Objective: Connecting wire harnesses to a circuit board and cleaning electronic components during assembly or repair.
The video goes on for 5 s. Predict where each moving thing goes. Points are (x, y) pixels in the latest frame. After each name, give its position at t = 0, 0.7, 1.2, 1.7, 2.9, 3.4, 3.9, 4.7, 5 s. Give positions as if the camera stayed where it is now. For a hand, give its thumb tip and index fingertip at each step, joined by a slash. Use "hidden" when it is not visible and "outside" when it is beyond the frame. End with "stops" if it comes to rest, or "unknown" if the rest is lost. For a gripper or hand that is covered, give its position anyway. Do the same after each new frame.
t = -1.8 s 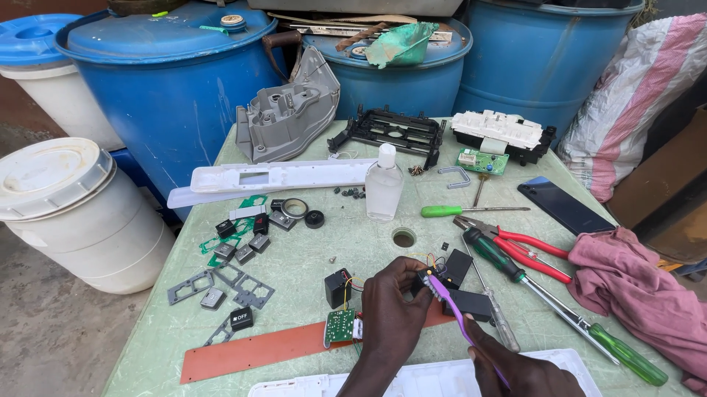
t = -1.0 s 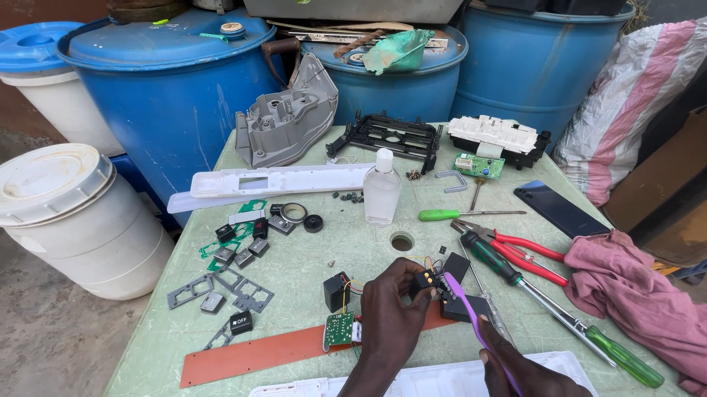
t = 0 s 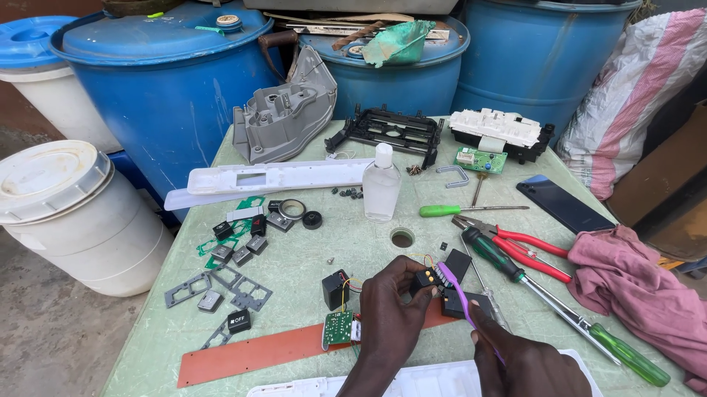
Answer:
purple toothbrush: (465, 305) (452, 306) (448, 302) (470, 316) (457, 309) (459, 295) (464, 296) (465, 307) (463, 301)
left hand: (433, 292)/(430, 278) (429, 290)/(430, 275) (430, 289)/(429, 276) (432, 291)/(428, 278) (429, 282)/(432, 265) (432, 277)/(434, 263) (416, 279)/(422, 250) (409, 279)/(429, 257) (410, 264)/(431, 263)
right hand: (481, 342)/(470, 299) (470, 352)/(458, 305) (463, 344)/(454, 301) (488, 360)/(485, 319) (473, 349)/(466, 308) (488, 337)/(472, 297) (502, 329)/(474, 290) (508, 331)/(475, 302) (506, 323)/(469, 293)

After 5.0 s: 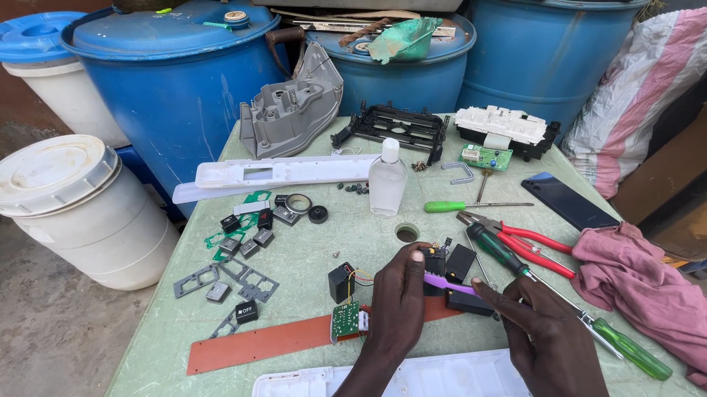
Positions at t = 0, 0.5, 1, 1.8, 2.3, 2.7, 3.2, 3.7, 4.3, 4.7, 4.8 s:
purple toothbrush: (467, 290) (475, 298) (451, 300) (450, 293) (447, 290) (448, 297) (445, 290) (452, 300) (453, 296) (450, 295) (463, 312)
black battery with yellow terminals: (433, 266) (422, 270) (419, 273) (419, 274) (418, 274) (418, 273) (419, 271) stops
left hand: (416, 252)/(436, 252) (427, 278)/(433, 261) stops
right hand: (509, 312)/(474, 282) (489, 340)/(483, 302) (470, 346)/(457, 300) (466, 334)/(453, 289) (462, 332)/(450, 290) (473, 344)/(453, 302) (459, 336)/(448, 292) (470, 342)/(456, 299) (468, 338)/(459, 292) (468, 345)/(457, 297) (486, 351)/(471, 311)

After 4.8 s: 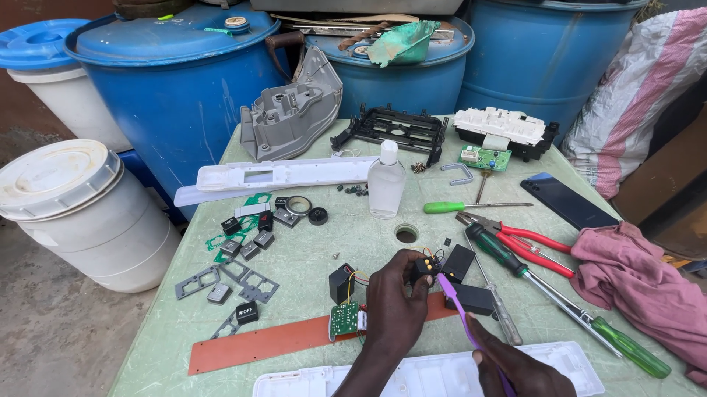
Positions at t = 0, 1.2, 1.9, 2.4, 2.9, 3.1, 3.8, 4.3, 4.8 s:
purple toothbrush: (462, 314) (445, 295) (449, 292) (462, 300) (467, 300) (467, 300) (454, 302) (452, 288) (448, 297)
left hand: (426, 280)/(429, 266) (429, 281)/(432, 266) (428, 281)/(430, 264) (426, 287)/(433, 268) (428, 279)/(428, 265) (429, 277)/(431, 257) (400, 267)/(426, 245) (397, 249)/(430, 252) (393, 244)/(432, 254)
right hand: (485, 353)/(469, 313) (461, 340)/(451, 294) (462, 331)/(455, 288) (471, 332)/(465, 305) (474, 342)/(472, 305) (474, 343)/(475, 306) (505, 318)/(469, 290) (505, 303)/(468, 276) (499, 307)/(464, 283)

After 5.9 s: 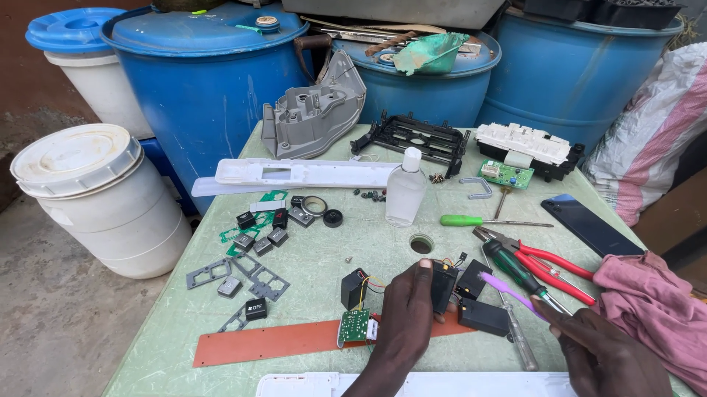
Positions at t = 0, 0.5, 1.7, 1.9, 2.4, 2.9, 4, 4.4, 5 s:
purple toothbrush: (521, 299) (512, 306) (477, 313) (487, 323) (466, 320) hidden (577, 246) stops
left hand: (427, 263)/(452, 274) (431, 279)/(449, 281) (445, 295)/(450, 276) (443, 295)/(447, 275) (437, 304)/(440, 282) (441, 299)/(441, 278) (455, 247)/(466, 255) (456, 255)/(462, 246) (565, 292)/(558, 290)
right hand: (558, 332)/(538, 298) (535, 344)/(520, 304) (483, 353)/(473, 324) (497, 365)/(488, 332) (479, 367)/(471, 320) unknown

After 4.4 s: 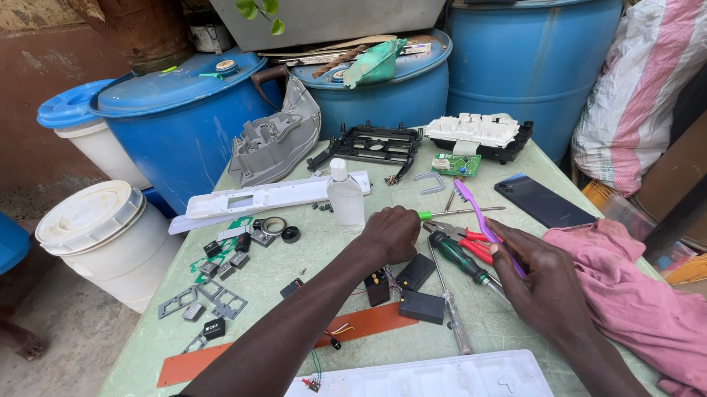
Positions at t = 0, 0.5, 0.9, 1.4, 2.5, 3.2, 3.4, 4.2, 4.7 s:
purple toothbrush: (483, 224) (485, 223) (501, 251) (468, 333) (484, 338) (485, 275) (476, 278) (464, 284) (449, 324)
tiny black cap: hidden hidden (434, 283) (437, 306) (421, 285) (443, 310) (445, 312) (430, 292) hidden
left hand: (406, 249)/(412, 240) (454, 270)/(447, 269) (431, 287)/(439, 279) (433, 298)/(438, 292) (414, 290)/(418, 277) (443, 317)/(447, 300) (447, 315)/(447, 300) (424, 294)/(441, 293) (412, 287)/(421, 296)
right hand: (495, 252)/(487, 216) (499, 245)/(486, 226) (513, 299)/(505, 264) (477, 378)/(479, 339) (518, 388)/(499, 362) (458, 309)/(458, 314) (451, 315)/(453, 329) (471, 327)/(445, 332) (460, 361)/(454, 384)

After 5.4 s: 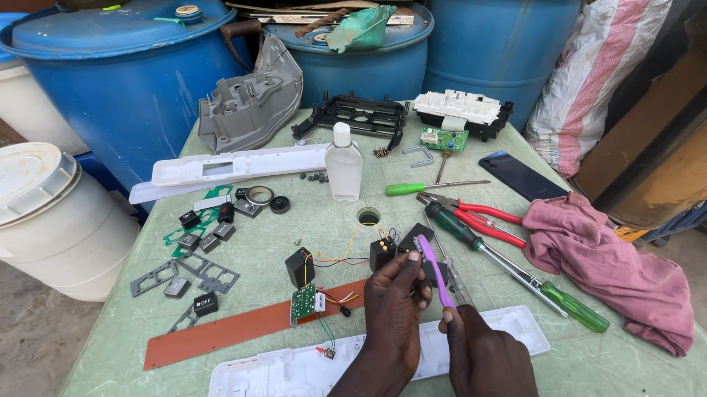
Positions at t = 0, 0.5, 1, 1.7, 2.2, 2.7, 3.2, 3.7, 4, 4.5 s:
purple toothbrush: (439, 277) (463, 291) (453, 290) (466, 284) (466, 289) (463, 293) (458, 294) (463, 262) (466, 240) (466, 230)
tiny black cap: hidden (422, 247) hidden hidden hidden hidden hidden (426, 249) (433, 254) (445, 264)
left hand: (419, 254)/(425, 268) (416, 250)/(432, 247) (427, 255)/(437, 260) (421, 249)/(437, 256) (437, 259)/(442, 252) (437, 259)/(438, 255) (425, 259)/(425, 261) (422, 256)/(424, 259) (441, 264)/(444, 271) (450, 269)/(447, 260)
right hand: (452, 319)/(450, 334) (478, 335)/(467, 358) (467, 326)/(460, 348) (484, 323)/(471, 351) (480, 327)/(467, 351) (477, 330)/(469, 357) (472, 324)/(470, 356) unknown

